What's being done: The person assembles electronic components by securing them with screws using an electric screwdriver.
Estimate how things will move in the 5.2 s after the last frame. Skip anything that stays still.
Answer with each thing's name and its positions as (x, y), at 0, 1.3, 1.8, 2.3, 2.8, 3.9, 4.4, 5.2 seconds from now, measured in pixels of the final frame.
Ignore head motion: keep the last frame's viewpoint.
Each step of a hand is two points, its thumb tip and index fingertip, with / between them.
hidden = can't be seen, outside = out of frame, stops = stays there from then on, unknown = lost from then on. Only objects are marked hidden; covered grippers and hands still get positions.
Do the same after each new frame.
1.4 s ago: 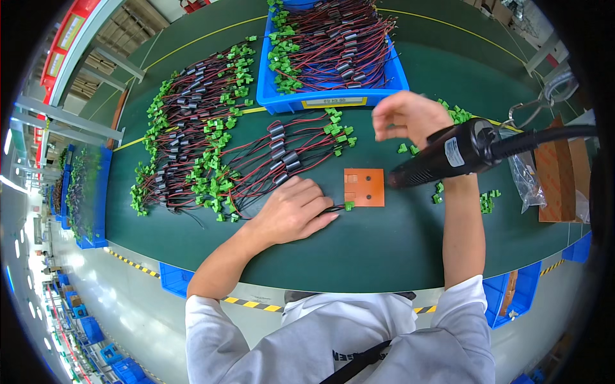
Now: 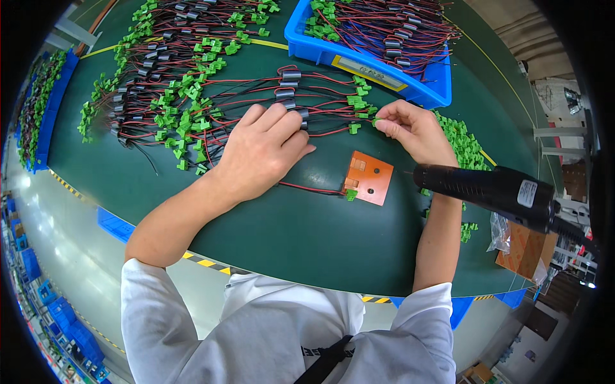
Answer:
left hand: (306, 150)/(303, 139) (308, 160)/(302, 150) (310, 152)/(304, 136) (310, 155)/(304, 142) stops
right hand: (377, 125)/(380, 120) (374, 123)/(375, 114) (376, 117)/(376, 104) (374, 124)/(380, 114) (376, 114)/(377, 104) (369, 115)/(370, 112) (369, 116)/(371, 113) (372, 107)/(367, 98)

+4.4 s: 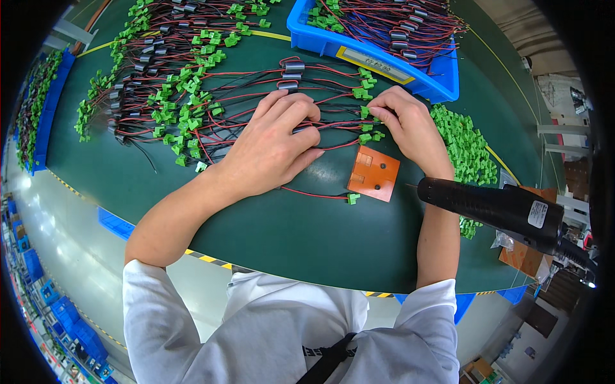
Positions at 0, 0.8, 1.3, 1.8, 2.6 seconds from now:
right hand: (375, 109)/(376, 106) (378, 100)/(373, 90) (379, 101)/(376, 89) (380, 100)/(378, 91) (373, 103)/(369, 80)

